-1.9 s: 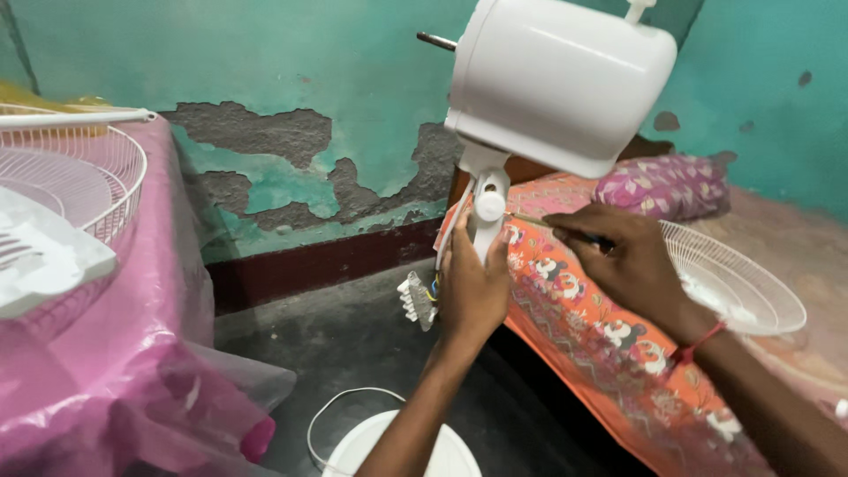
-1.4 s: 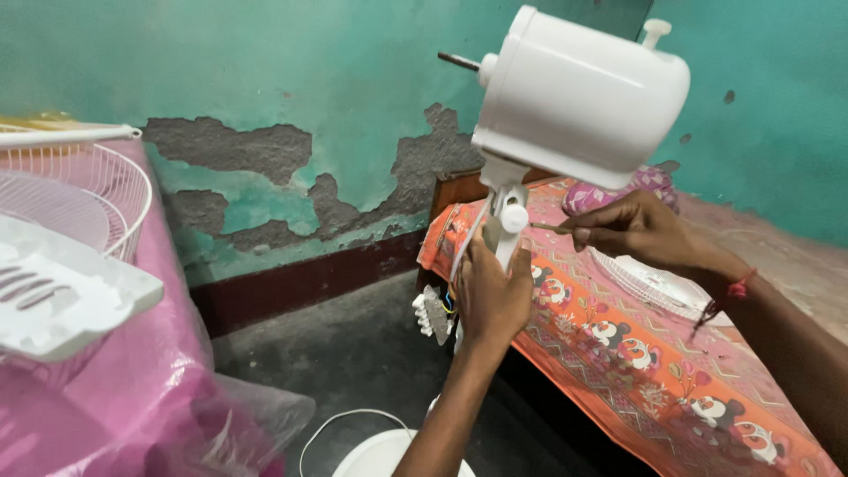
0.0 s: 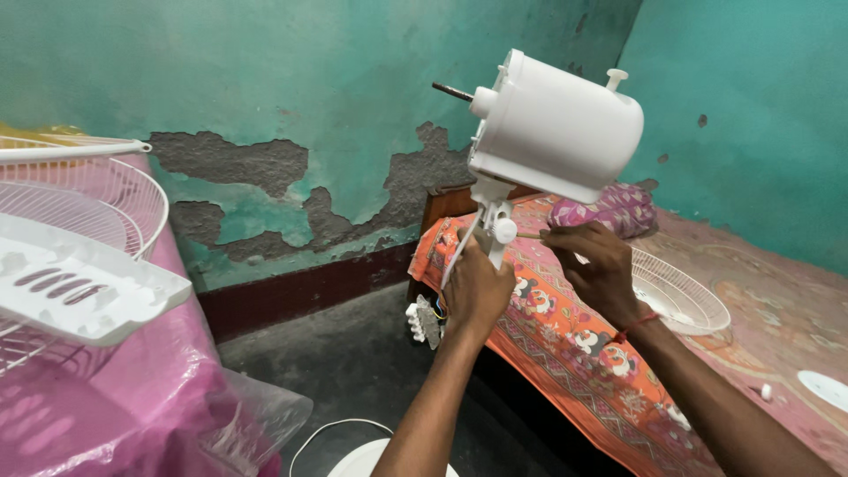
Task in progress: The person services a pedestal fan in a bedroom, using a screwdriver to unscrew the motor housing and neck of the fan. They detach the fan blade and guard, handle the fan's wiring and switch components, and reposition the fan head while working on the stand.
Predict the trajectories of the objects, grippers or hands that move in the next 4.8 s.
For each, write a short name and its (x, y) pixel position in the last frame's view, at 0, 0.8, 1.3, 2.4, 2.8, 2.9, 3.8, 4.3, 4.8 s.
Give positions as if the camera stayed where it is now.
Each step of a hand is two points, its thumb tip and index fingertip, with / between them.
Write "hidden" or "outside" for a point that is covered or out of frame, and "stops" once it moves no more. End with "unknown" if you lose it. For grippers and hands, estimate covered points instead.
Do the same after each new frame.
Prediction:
white pedestal fan: (497, 219) (496, 214) (492, 216) (494, 223) (481, 228) (479, 225) (468, 225) (469, 220) (466, 218)
blue-handled screwdriver: (538, 237) (533, 234) (531, 239) (533, 253) (551, 263) (556, 266) (536, 261) (534, 251) (516, 243)
left hand: (507, 262)/(474, 236) (508, 262)/(474, 238) (508, 263)/(475, 233) (508, 277)/(504, 252) (495, 267)/(501, 239) (502, 259)/(490, 242) (494, 255)/(458, 218) (493, 258)/(450, 215) (488, 262)/(448, 214)
right hand: (555, 248)/(547, 235) (544, 241)/(534, 237) (546, 252)/(542, 239) (546, 265)/(532, 256) (555, 273)/(548, 255) (559, 274)/(551, 258) (546, 277)/(535, 257) (544, 266)/(533, 250) (525, 264)/(517, 245)

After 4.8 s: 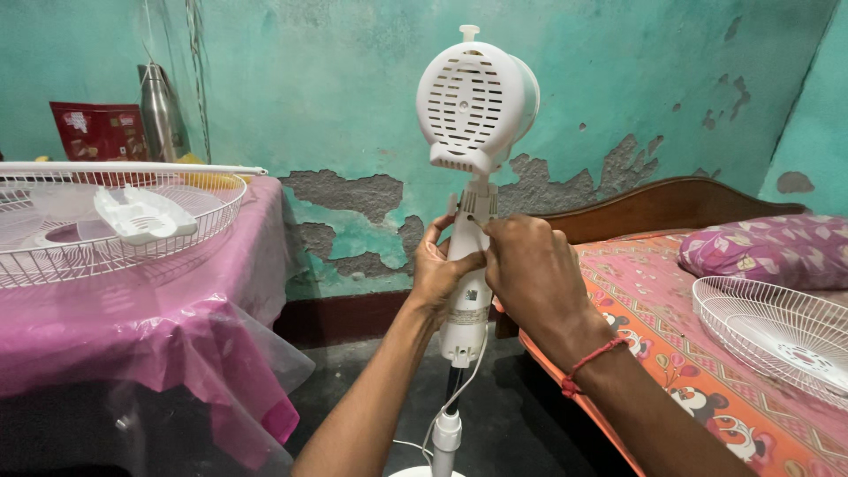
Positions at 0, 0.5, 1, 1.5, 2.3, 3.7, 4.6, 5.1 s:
white pedestal fan: (472, 216) (467, 211) (474, 217) (477, 211) (481, 197) (476, 208) stops
blue-handled screwdriver: (481, 225) (474, 217) (484, 219) hidden hidden (510, 223) (529, 246) (532, 242)
left hand: (487, 259)/(458, 214) (483, 256)/(457, 212) (490, 257)/(466, 216) (478, 235)/(476, 221) (476, 219)/(488, 234) (496, 224)/(501, 233) (479, 235)/(492, 237) (478, 237)/(490, 239)
right hand: (490, 247)/(486, 229) (488, 246)/(489, 224) (509, 241)/(493, 228) (499, 244)/(492, 225) (475, 244)/(457, 201) (525, 250)/(513, 223) (531, 275)/(535, 253) (535, 275)/(535, 249)

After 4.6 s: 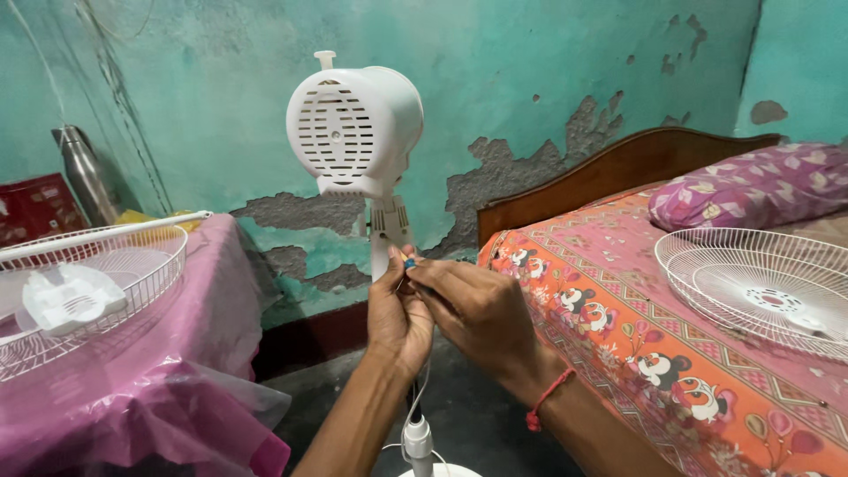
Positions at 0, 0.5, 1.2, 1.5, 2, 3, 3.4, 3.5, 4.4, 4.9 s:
blue-handled screwdriver: (409, 265) (411, 261) (406, 265) (406, 255) (415, 246) (483, 220) (498, 215) (498, 211) (487, 210) (522, 210)
left hand: (389, 251)/(405, 249) (387, 253)/(403, 251) (384, 251)/(399, 252) (378, 255)/(390, 260) (402, 264)/(382, 258) (401, 275)/(390, 277) (412, 274)/(404, 278) (410, 272)/(403, 277) (409, 276)/(397, 277) (403, 275)/(393, 283)
right hand: (418, 292)/(415, 271) (421, 292)/(413, 268) (410, 293)/(405, 268) (401, 274)/(411, 257) (421, 259)/(438, 261) (494, 209)/(498, 228) (505, 196)/(514, 221) (502, 185)/(513, 219) (498, 186)/(491, 194) (551, 196)/(539, 203)

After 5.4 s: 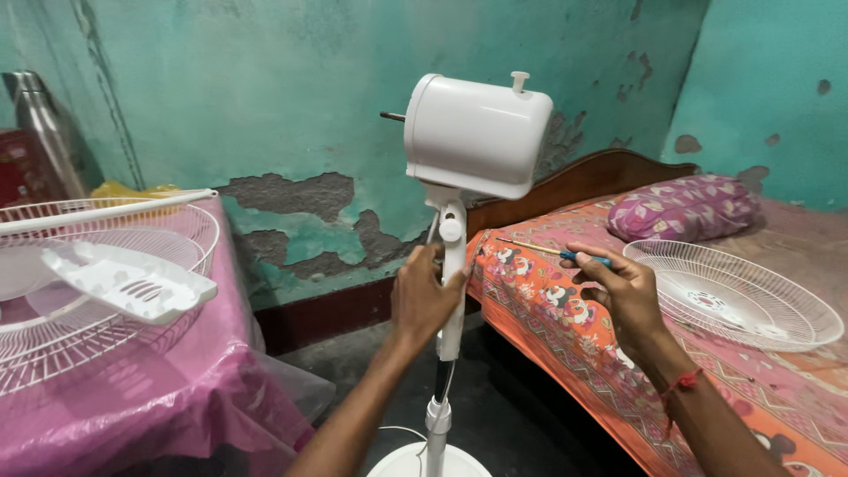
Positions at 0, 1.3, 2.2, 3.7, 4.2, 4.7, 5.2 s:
blue-handled screwdriver: (562, 253) (537, 250) (497, 249) (497, 238) (489, 238) (498, 240) (506, 239)
left hand: (472, 274)/(443, 259) (467, 271)/(476, 241) (469, 270)/(457, 234) (472, 266)/(459, 241) stops
right hand: (584, 258)/(572, 249) (547, 255)/(540, 241) (496, 257)/(500, 241) (500, 246)/(507, 230) (498, 240)/(510, 243) (502, 244)/(515, 244) (512, 247)/(513, 231)

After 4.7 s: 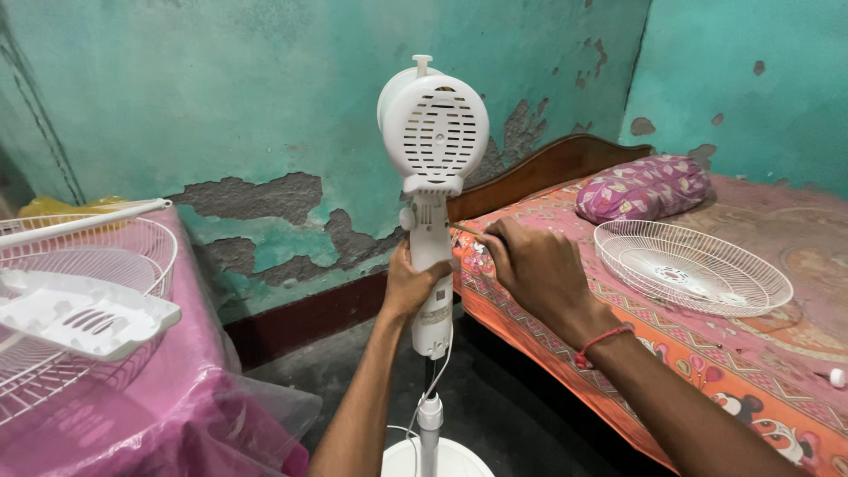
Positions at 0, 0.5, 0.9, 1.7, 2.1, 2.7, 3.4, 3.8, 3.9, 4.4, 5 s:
blue-handled screwdriver: (481, 235) (491, 234) (499, 229) (494, 215) (484, 216) (494, 215) (493, 208) (491, 205) (491, 205) (488, 202) (505, 212)
left hand: (450, 265)/(437, 241) (453, 263)/(440, 240) (453, 259)/(424, 231) (439, 246)/(427, 230) (440, 245)/(421, 225) (423, 263)/(412, 251) (449, 252)/(428, 234) (452, 254)/(423, 237) stops
right hand: (486, 239)/(498, 238) (496, 242)/(497, 225) (509, 220)/(511, 239) (489, 206)/(495, 218) (483, 202)/(481, 208) (493, 201)/(496, 203) (501, 198)/(493, 194) (473, 192)/(463, 193) (466, 190)/(453, 190) (477, 192)/(470, 196) (515, 202)/(517, 199)

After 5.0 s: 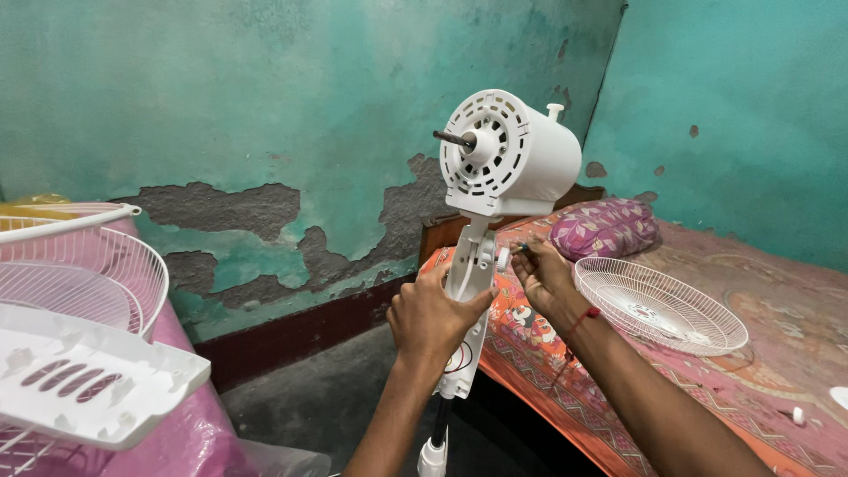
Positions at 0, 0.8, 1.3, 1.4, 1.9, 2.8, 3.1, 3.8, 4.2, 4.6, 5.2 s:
blue-handled screwdriver: (518, 248) (503, 245) (508, 240) (507, 238) (503, 244) (504, 234) (508, 242) (508, 242) (512, 239) (522, 241) (535, 249)
right hand: (530, 238)/(530, 235) (510, 242)/(502, 240) (521, 230)/(513, 229) (521, 227)/(510, 224) (517, 237)/(508, 237) (516, 229)/(506, 226) (516, 231)/(505, 234) (518, 236)/(505, 234) (519, 228)/(513, 228) (532, 232)/(522, 230) (549, 241)/(545, 242)

